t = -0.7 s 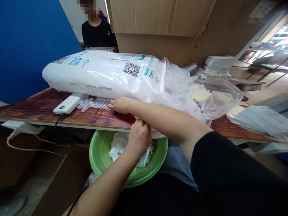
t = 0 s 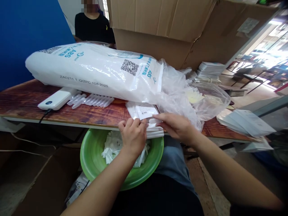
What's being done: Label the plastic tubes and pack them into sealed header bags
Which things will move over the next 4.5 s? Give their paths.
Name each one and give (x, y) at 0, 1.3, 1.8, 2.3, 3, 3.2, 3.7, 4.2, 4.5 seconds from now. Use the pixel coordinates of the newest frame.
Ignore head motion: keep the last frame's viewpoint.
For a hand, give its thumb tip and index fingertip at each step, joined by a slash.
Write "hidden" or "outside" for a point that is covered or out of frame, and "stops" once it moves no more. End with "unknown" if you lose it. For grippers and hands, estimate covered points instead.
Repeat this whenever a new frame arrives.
translucent plastic tube: (151, 119) hidden hidden hidden (157, 128) (156, 124) (156, 125) (156, 126) hidden
left hand: (147, 124)/(146, 121) (148, 123)/(147, 123) (147, 125)/(152, 121) (148, 130)/(151, 122) (146, 134)/(150, 124) (147, 133)/(150, 126) (149, 134)/(152, 125) (149, 135)/(151, 130) (149, 136)/(151, 129)
right hand: (162, 125)/(155, 117) (200, 96)/(199, 96) (184, 98)/(186, 96) (191, 97)/(194, 96) (164, 135)/(162, 129) (162, 131)/(161, 124) (153, 121)/(149, 118) (154, 129)/(152, 122) (152, 130)/(147, 119)

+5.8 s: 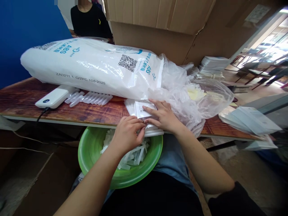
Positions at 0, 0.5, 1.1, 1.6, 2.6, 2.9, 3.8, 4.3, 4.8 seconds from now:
clear header bag with printed card: (145, 111) (143, 110) (143, 111) (144, 111) (144, 110) (145, 118) (150, 128) stops
white adhesive backing strip: hidden hidden hidden (147, 119) (144, 118) (148, 131) (163, 134) stops
left hand: (145, 128)/(148, 126) (143, 128)/(147, 126) (137, 124)/(140, 126) (138, 122)/(139, 122) (127, 114)/(132, 114) (131, 131)/(131, 131) (145, 142)/(136, 145) (149, 145)/(149, 148) (150, 146)/(150, 149)
right hand: (146, 120)/(144, 108) (145, 120)/(142, 108) (148, 117)/(142, 107) (152, 115)/(146, 110) (158, 118)/(149, 115) (157, 132)/(158, 127) (160, 135)/(167, 141) (161, 136)/(167, 140) (163, 134)/(168, 138)

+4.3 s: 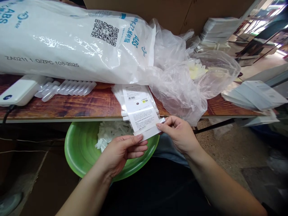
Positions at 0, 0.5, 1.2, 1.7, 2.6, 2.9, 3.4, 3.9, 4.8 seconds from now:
clear header bag with printed card: (144, 116) (143, 117) (136, 112) (118, 105) (47, 113) outside (52, 114) (63, 115) (68, 110)
white adhesive backing strip: (160, 121) (160, 121) (142, 136) (121, 154) (125, 143) hidden hidden hidden hidden
left hand: (143, 137)/(144, 139) (144, 137)/(145, 140) (143, 140)/(144, 139) (121, 143)/(125, 139) (75, 148)/(73, 143) (34, 156)/(30, 155) (76, 154)/(79, 153) (85, 152)/(88, 149) (95, 144)/(94, 141)
right hand: (157, 124)/(164, 128) (158, 123)/(164, 126) (147, 138)/(142, 135) (124, 142)/(124, 141) (138, 153)/(141, 158) (129, 154)/(117, 144) (109, 136)/(114, 120) (109, 125)/(124, 121) (115, 127)/(107, 114)

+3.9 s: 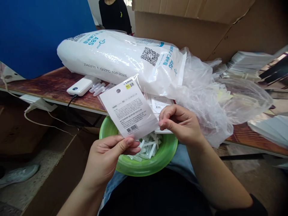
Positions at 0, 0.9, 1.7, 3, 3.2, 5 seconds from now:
clear header bag with printed card: (129, 109) (131, 107) (141, 117) (142, 188) (142, 185) (95, 171)
left hand: (134, 139)/(133, 138) (139, 135)/(137, 133) (134, 136)/(131, 118) (140, 168)/(152, 164) (145, 172)/(151, 171) (93, 165)/(92, 170)
right hand: (159, 123)/(166, 123) (155, 127)/(158, 115) (158, 130)/(154, 121) (167, 190)/(162, 168) (164, 180)/(163, 155) (163, 114)/(161, 107)

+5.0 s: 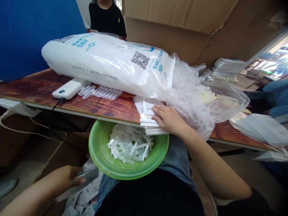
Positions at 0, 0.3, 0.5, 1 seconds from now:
left hand: (81, 173)/(80, 179) (128, 139)/(129, 143) (152, 122)/(153, 123) (151, 120)/(150, 119)
right hand: (154, 116)/(152, 109) (155, 114)/(153, 113) (130, 97)/(127, 98) (125, 95)/(111, 89)

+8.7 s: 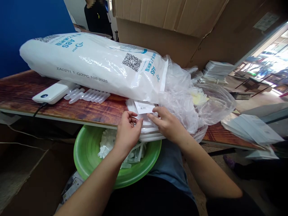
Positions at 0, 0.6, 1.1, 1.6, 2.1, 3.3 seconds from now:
translucent plastic tube: (154, 120) (148, 122) hidden hidden hidden hidden
left hand: (143, 119)/(136, 116) (144, 120)/(139, 117) (142, 122)/(139, 118) (143, 127)/(141, 121) (142, 126)/(140, 120) (132, 115)/(138, 112)
right hand: (157, 119)/(148, 117) (150, 127)/(149, 118) (146, 122)/(150, 112) (146, 131)/(142, 110) (145, 125)/(144, 107) (159, 122)/(154, 117)

